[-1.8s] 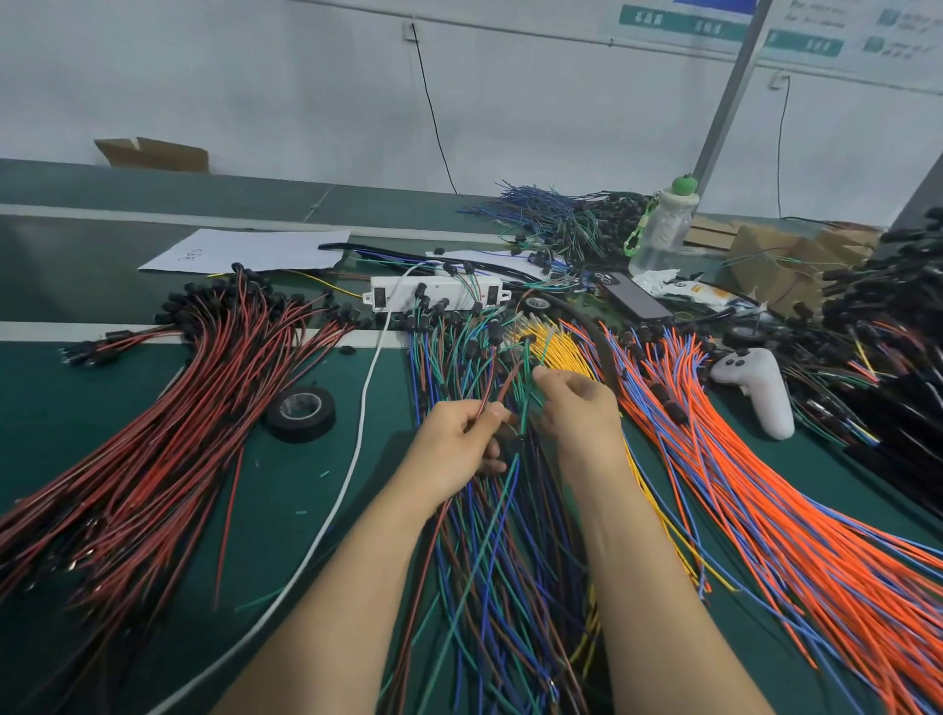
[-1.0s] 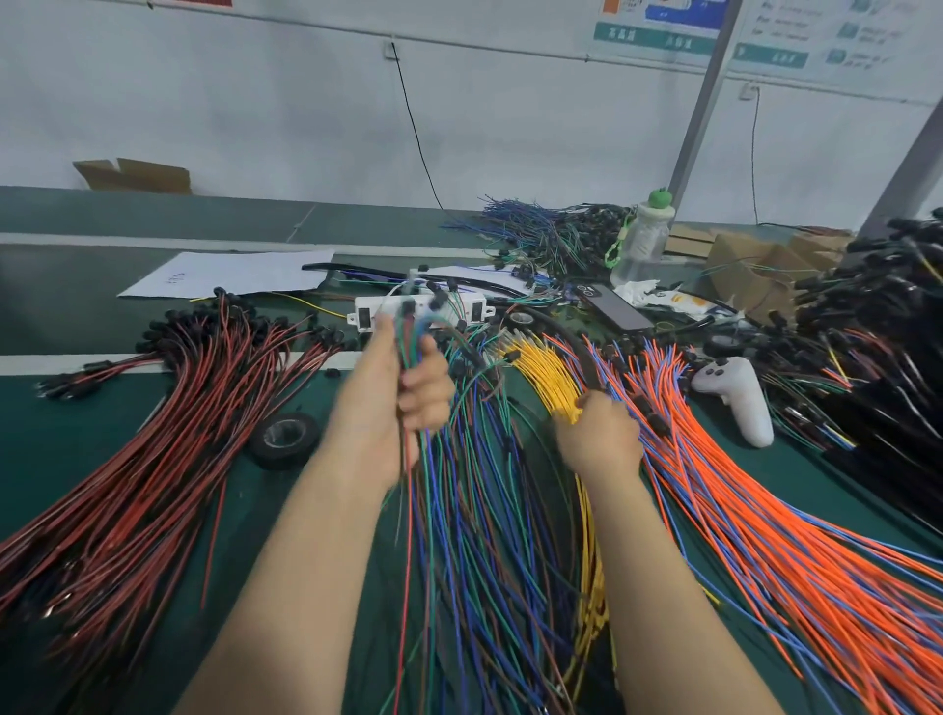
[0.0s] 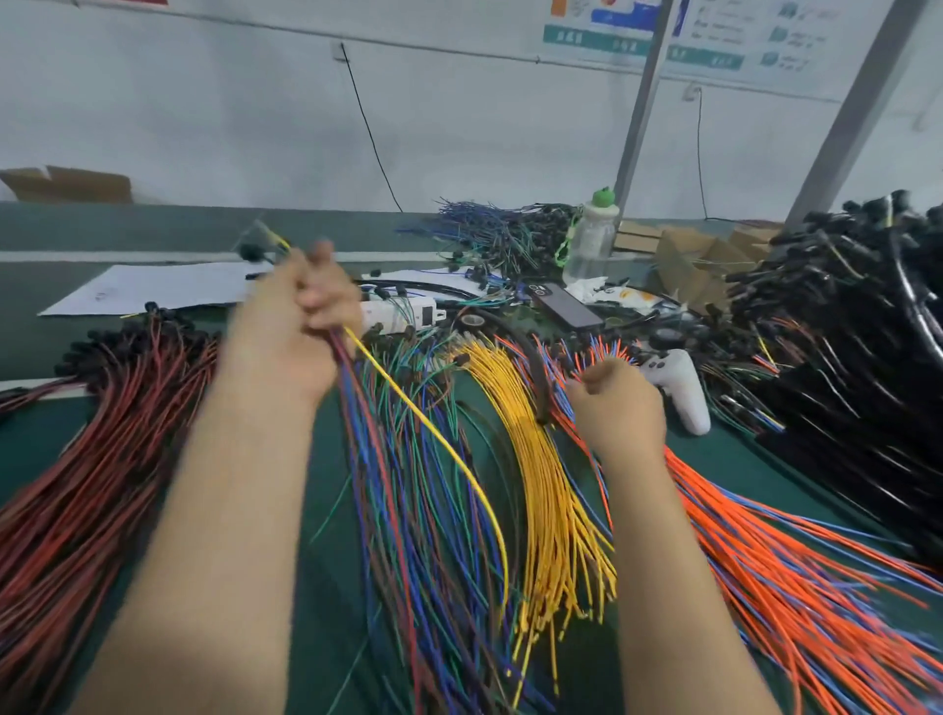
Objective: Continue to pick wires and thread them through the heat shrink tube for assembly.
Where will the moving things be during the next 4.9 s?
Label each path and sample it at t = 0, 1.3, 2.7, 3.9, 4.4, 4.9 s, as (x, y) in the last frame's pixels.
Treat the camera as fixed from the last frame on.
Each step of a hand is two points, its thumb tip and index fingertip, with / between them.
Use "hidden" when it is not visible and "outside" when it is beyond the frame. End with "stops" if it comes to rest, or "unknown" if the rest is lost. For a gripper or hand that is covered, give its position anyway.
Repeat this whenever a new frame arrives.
multicolored wire bundle with yellow and orange wires: (351, 369) (399, 450) (512, 389) (601, 405) (701, 420) (696, 424)
left hand: (325, 239)/(321, 260) (399, 349)/(418, 361) (472, 384)/(486, 418) (484, 402)/(498, 407) (536, 362)/(524, 362) (546, 358)/(544, 355)
right hand: (571, 375)/(576, 383) (441, 384)/(441, 412) (606, 307)/(579, 333) (589, 366)/(570, 390) (699, 376)/(660, 386) (693, 387)/(653, 394)

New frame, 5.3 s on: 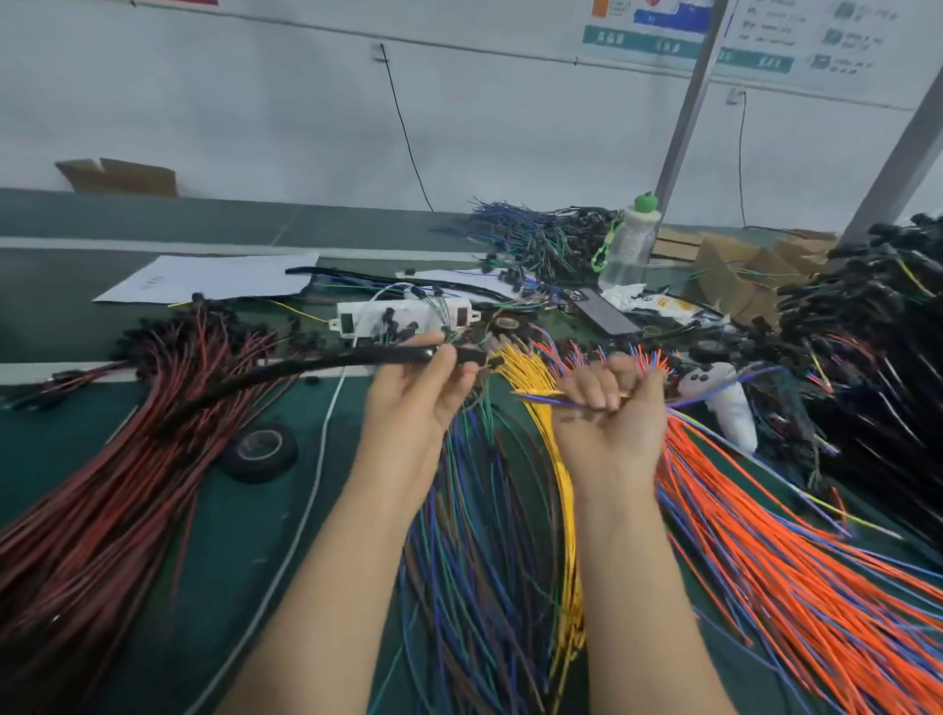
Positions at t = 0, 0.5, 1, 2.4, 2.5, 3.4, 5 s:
multicolored wire bundle with yellow and orange wires: (666, 405) (630, 434) (641, 433) (663, 435) (665, 435) (669, 436) (593, 407)
black heat shrink tube: (324, 361) (318, 407) (332, 412) (335, 432) (334, 433) (338, 447) (298, 454)
left hand: (450, 349)/(452, 338) (456, 404)/(457, 412) (467, 402)/(464, 417) (484, 409)/(490, 418) (485, 409)/(491, 416) (491, 414)/(501, 417) (462, 392)/(473, 387)
right hand: (657, 358)/(623, 372) (624, 395)/(588, 405) (634, 395)/(593, 403) (665, 397)/(613, 399) (668, 395)/(616, 398) (674, 396)/(618, 398) (572, 358)/(517, 381)

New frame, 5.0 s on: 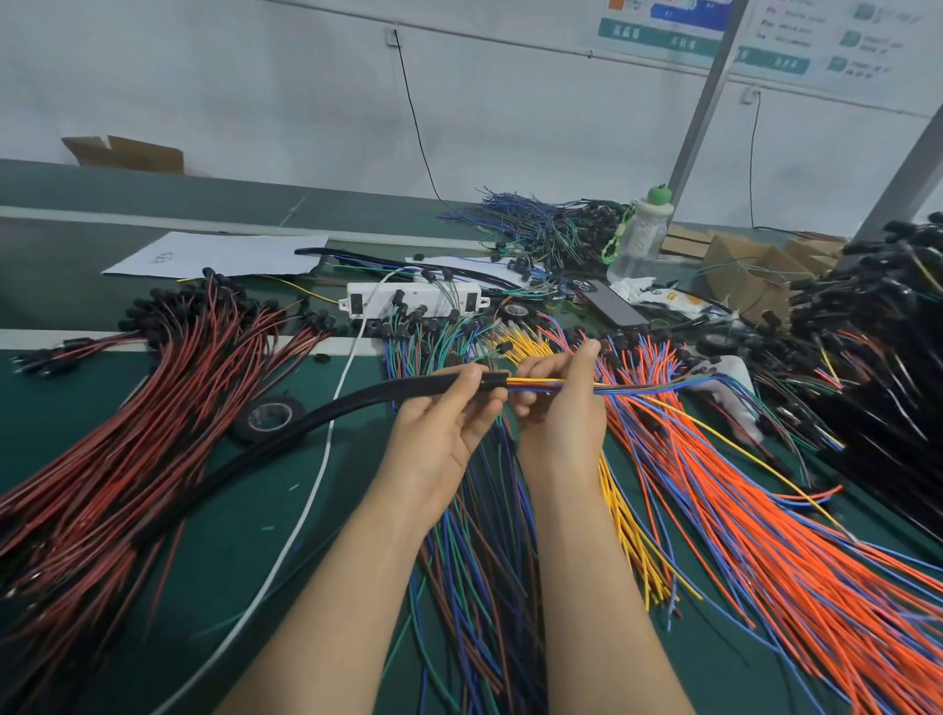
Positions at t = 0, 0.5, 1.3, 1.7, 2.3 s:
multicolored wire bundle with yellow and orange wires: (604, 389) (585, 391) (554, 394) (537, 393) (543, 387)
black heat shrink tube: (312, 420) (317, 418) (288, 406) (274, 406) (316, 376)
left hand: (476, 368)/(486, 365) (483, 369)/(491, 368) (495, 376)/(505, 378) (467, 369)/(477, 367) (445, 359)/(459, 341)

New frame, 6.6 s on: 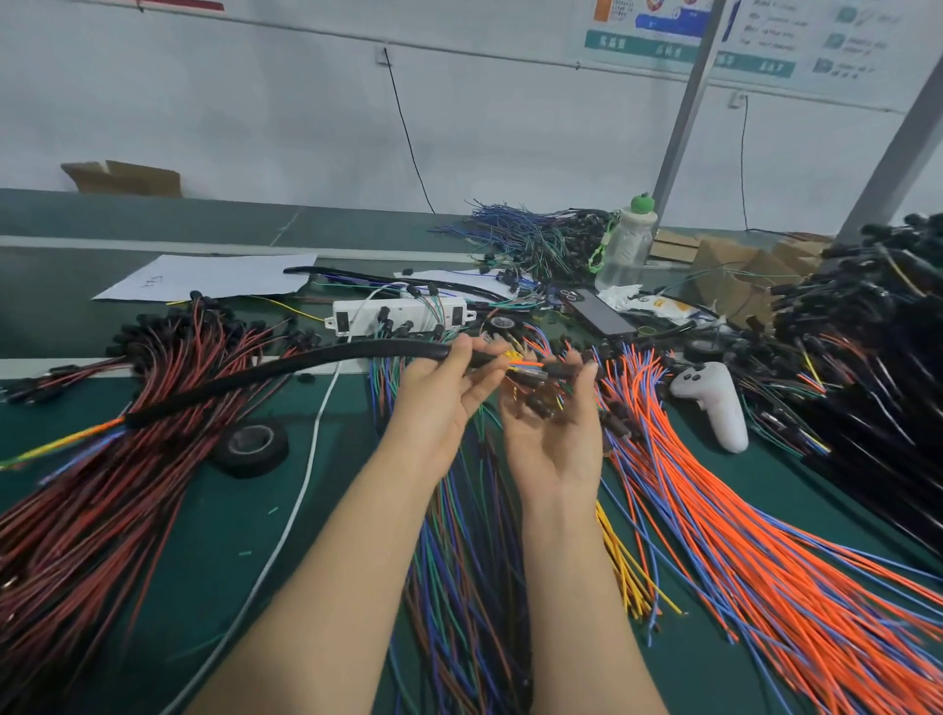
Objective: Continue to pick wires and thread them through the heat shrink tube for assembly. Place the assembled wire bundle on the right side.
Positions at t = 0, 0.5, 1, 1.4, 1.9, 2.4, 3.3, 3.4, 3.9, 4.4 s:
multicolored wire bundle with yellow and orange wires: (354, 349) (348, 374) (354, 367) (496, 352) outside outside outside hidden hidden hidden
black heat shrink tube: (306, 361) (306, 387) (321, 373) (498, 351) outside outside outside hidden hidden hidden
left hand: (466, 336)/(490, 345) (452, 350)/(470, 360) (467, 358)/(487, 375) (532, 362)/(522, 381) outside outside (581, 293)/(586, 298) (477, 315)/(483, 316) (209, 425)/(187, 402) (202, 397)/(187, 399)

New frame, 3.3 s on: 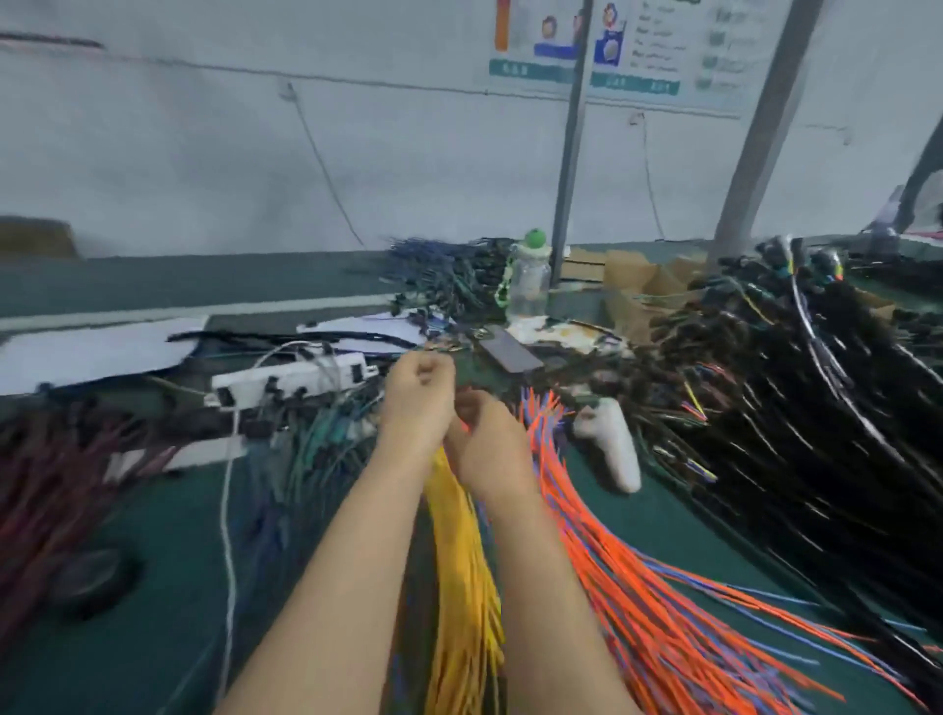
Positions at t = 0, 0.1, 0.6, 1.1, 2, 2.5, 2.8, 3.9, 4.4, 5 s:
red, blue and green wire bundle: hidden hidden hidden hidden (60, 542) (54, 584) (92, 572) (285, 600) (201, 622) (253, 606)
left hand: (443, 359)/(451, 361) (332, 397)/(340, 396) (15, 571)/outside (6, 536)/outside outside/(33, 535) (80, 457)/(113, 480) (114, 486)/(132, 494) (279, 475)/(296, 528) (187, 502)/(201, 511) (257, 512)/(275, 516)
right hand: (438, 407)/(445, 406) (340, 459)/(356, 444) (70, 556)/(88, 543) (31, 583)/(86, 538) (87, 521)/(103, 516) (45, 524)/(30, 514) (132, 485)/(136, 505) (274, 482)/(260, 500) (264, 545)/(302, 557) (289, 526)/(324, 494)

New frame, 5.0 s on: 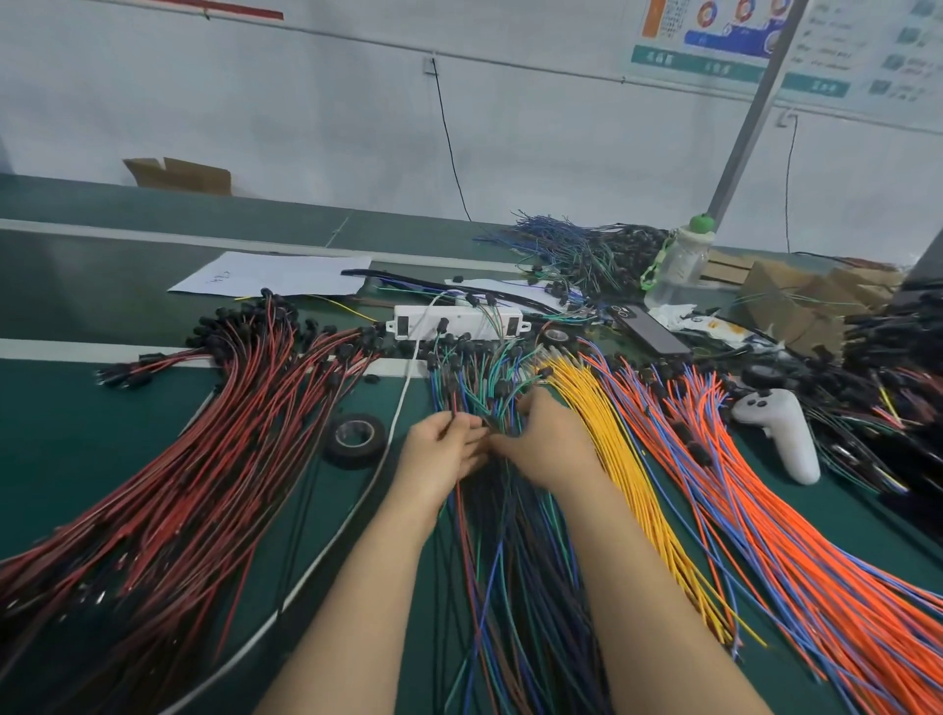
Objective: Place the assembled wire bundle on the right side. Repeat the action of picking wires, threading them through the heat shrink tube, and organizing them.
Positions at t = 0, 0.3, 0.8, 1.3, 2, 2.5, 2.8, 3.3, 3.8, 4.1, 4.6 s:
red, blue and green wire bundle: (458, 494) (452, 507) (448, 497) (468, 472) (504, 363) (546, 431) (505, 494) (493, 500) stops
left hand: (466, 418)/(483, 424) (450, 419)/(472, 425) (444, 404)/(467, 414) (459, 371)/(481, 386) (523, 279)/(547, 300) (576, 308)/(601, 334) (513, 436)/(525, 447) (508, 436)/(515, 448) (510, 435)/(522, 446) (504, 433)/(513, 445) (521, 438)/(524, 455)
right hand: (492, 436)/(517, 417) (500, 398)/(506, 401) (562, 366)/(544, 386) (496, 362)/(491, 385) (542, 275)/(533, 273) (560, 300)/(576, 320) (519, 424)/(525, 441) (524, 426)/(534, 419) (521, 424)/(518, 438) (519, 420)/(521, 432) (521, 416)/(523, 411)

